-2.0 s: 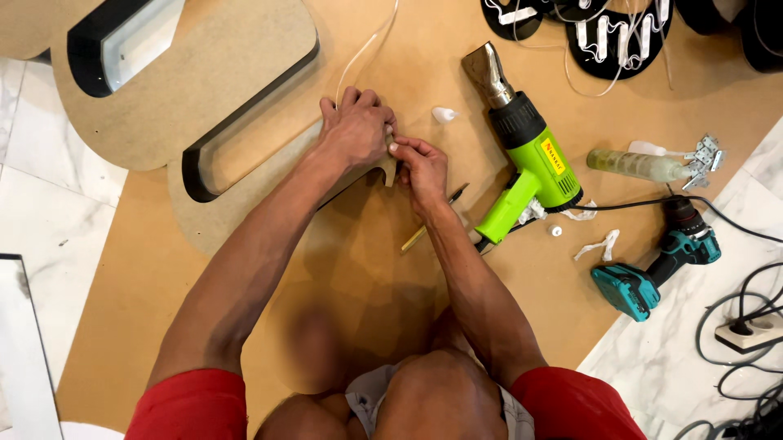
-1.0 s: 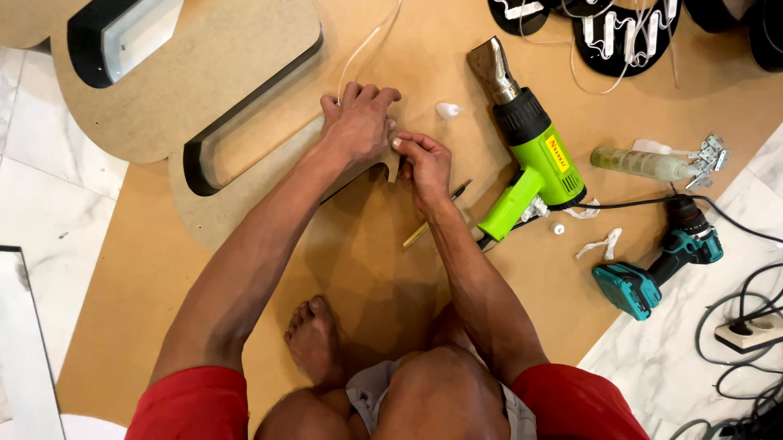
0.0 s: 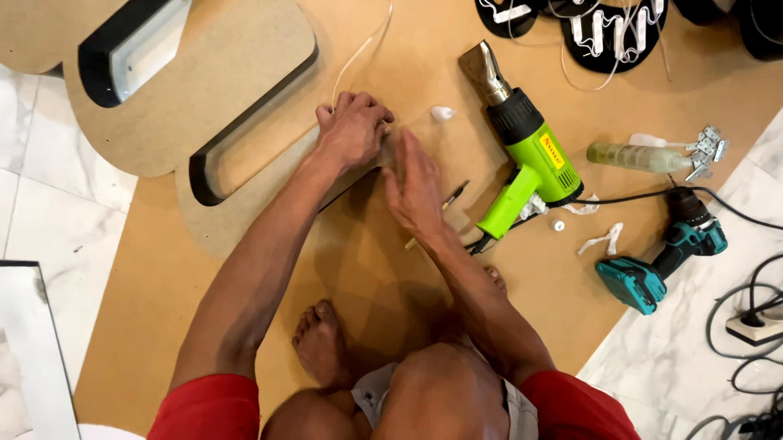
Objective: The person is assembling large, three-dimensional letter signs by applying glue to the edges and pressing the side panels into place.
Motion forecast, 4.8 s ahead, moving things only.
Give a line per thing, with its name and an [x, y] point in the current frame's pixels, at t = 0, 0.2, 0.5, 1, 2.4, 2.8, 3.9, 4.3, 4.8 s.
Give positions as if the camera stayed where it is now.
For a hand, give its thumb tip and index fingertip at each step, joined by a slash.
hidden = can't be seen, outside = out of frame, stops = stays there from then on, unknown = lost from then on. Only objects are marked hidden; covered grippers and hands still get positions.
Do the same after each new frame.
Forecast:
left hand: [384, 130]/[389, 127] [384, 128]/[388, 124] [384, 127]/[388, 123] [379, 122]/[390, 122] [386, 122]/[392, 124] [363, 170]/[341, 117] [307, 223]/[289, 188] [305, 221]/[289, 189] [286, 239]/[267, 199]
right hand: [392, 170]/[406, 134] [395, 179]/[398, 168] [420, 227]/[425, 213] [421, 256]/[420, 256] [405, 135]/[399, 142] [390, 148]/[396, 137] [343, 191]/[340, 189] [342, 188]/[340, 183] [341, 185]/[341, 184]

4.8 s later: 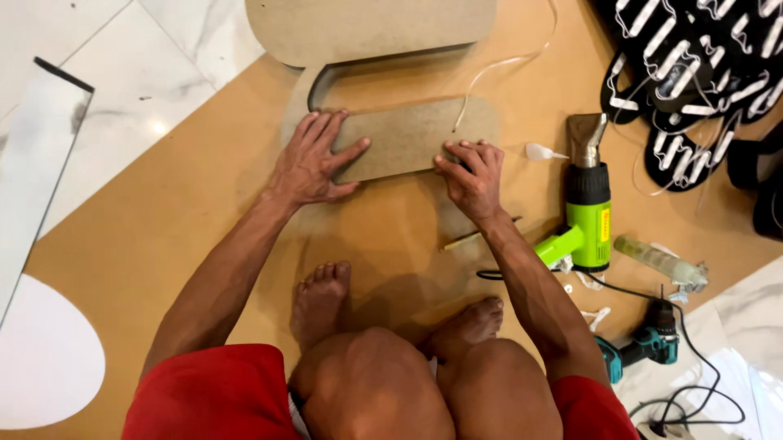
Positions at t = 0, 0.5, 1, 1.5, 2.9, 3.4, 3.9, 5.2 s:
small white glue bottle with thin nozzle: [540, 152] [540, 152] [540, 152] [540, 152] [471, 197] [445, 196] [453, 205] [438, 189]
left hand: [356, 187]/[367, 144] [382, 184]/[399, 137] [410, 173]/[424, 141] [417, 173]/[428, 145] [421, 172]/[430, 144] [421, 172]/[431, 147] [419, 171]/[430, 146] [421, 171]/[443, 133]
right hand: [436, 164]/[436, 163] [434, 167]/[433, 163] [434, 166]/[434, 162] [434, 167]/[434, 163] [461, 194]/[478, 183] [435, 202]/[443, 190] [449, 209]/[458, 200] [429, 193]/[441, 181]

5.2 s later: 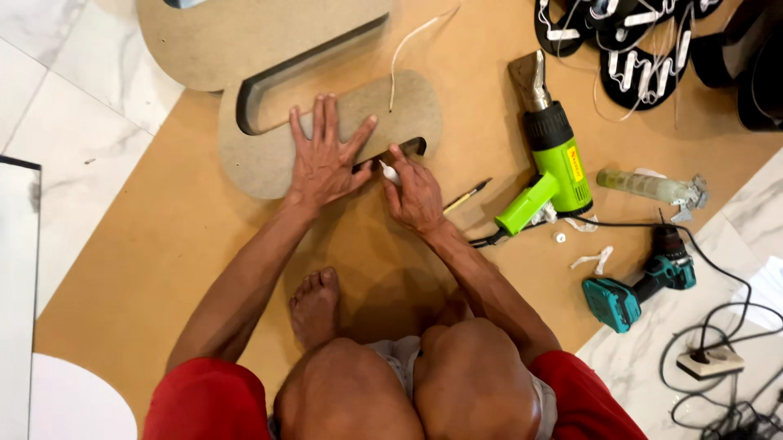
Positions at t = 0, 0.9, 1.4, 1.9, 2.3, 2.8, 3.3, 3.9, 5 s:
small white glue bottle with thin nozzle: [390, 174] [428, 181] [425, 179] [425, 178] [424, 178] [422, 181] [423, 181] [424, 180] [431, 170]
right hand: [382, 180]/[391, 165] [429, 185]/[433, 177] [425, 180]/[430, 174] [425, 180]/[430, 173] [426, 180]/[432, 173] [419, 185]/[429, 174] [420, 184]/[429, 175] [422, 183]/[429, 175] [411, 172]/[419, 163]

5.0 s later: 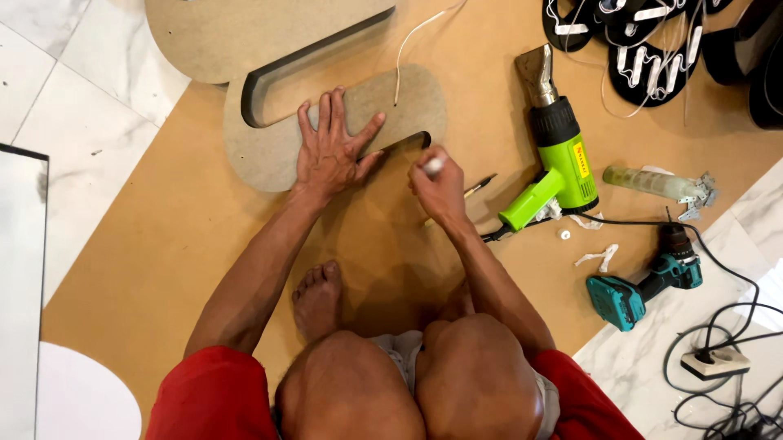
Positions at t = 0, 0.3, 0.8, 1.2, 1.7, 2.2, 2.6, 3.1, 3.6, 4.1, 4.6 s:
small white glue bottle with thin nozzle: [433, 166] [415, 137] [414, 133] [415, 134] [414, 134] [414, 134] [414, 135] [485, 101] stops
left hand: [381, 153]/[383, 117] [378, 153]/[381, 115] [379, 151]/[382, 115] [379, 152]/[381, 116] [379, 152]/[381, 116] [378, 152]/[380, 115] [379, 150]/[382, 114] [377, 154]/[383, 117] [379, 155]/[384, 118] [377, 154]/[380, 117] [349, 170]/[352, 130]
right hand: [413, 168]/[421, 158] [398, 140]/[411, 142] [398, 139]/[410, 141] [396, 140]/[407, 142] [395, 142]/[407, 145] [393, 141]/[406, 147] [395, 144]/[412, 143] [471, 102]/[482, 87] [449, 136]/[456, 127] [401, 140]/[399, 143] [402, 139]/[401, 144]

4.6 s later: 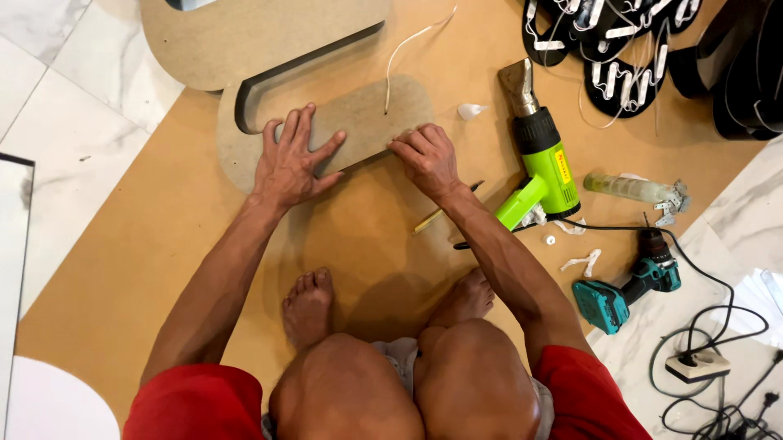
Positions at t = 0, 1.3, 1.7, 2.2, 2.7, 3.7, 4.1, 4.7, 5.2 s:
small white glue bottle with thin nozzle: [470, 111] [470, 111] [470, 111] [470, 111] [475, 111] [378, 196] stops
left hand: [342, 175]/[345, 135] [342, 171]/[345, 137] [328, 181]/[326, 141] [327, 177]/[329, 147] stops
right hand: [394, 143]/[392, 148] [357, 157]/[352, 159] [353, 157]/[351, 160] [431, 150]/[415, 147] [460, 112]/[468, 101] [375, 203]/[379, 196] stops

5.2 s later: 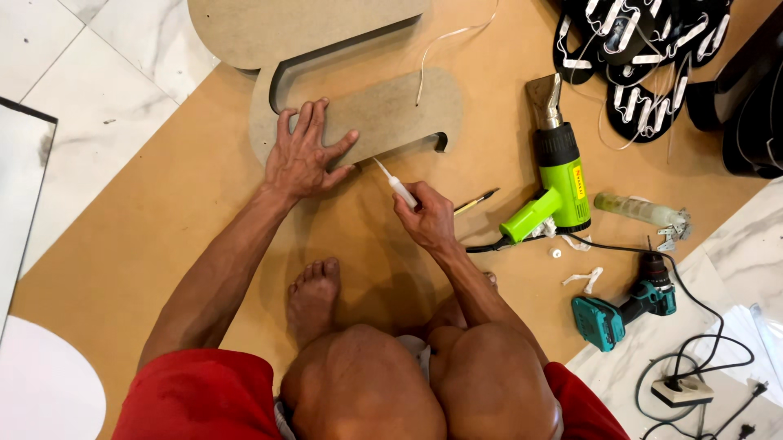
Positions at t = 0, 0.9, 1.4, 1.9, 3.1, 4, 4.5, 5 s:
small white glue bottle with thin nozzle: [401, 189] [398, 172] [395, 175] [398, 174] [398, 175] [397, 175] [396, 175] [396, 167]
right hand: [396, 196]/[402, 189] [377, 156]/[376, 153] [380, 157]/[376, 154] [376, 159]/[374, 151] [377, 158]/[375, 151] [376, 160]/[374, 152] [376, 159]/[374, 152] [367, 157]/[375, 149]

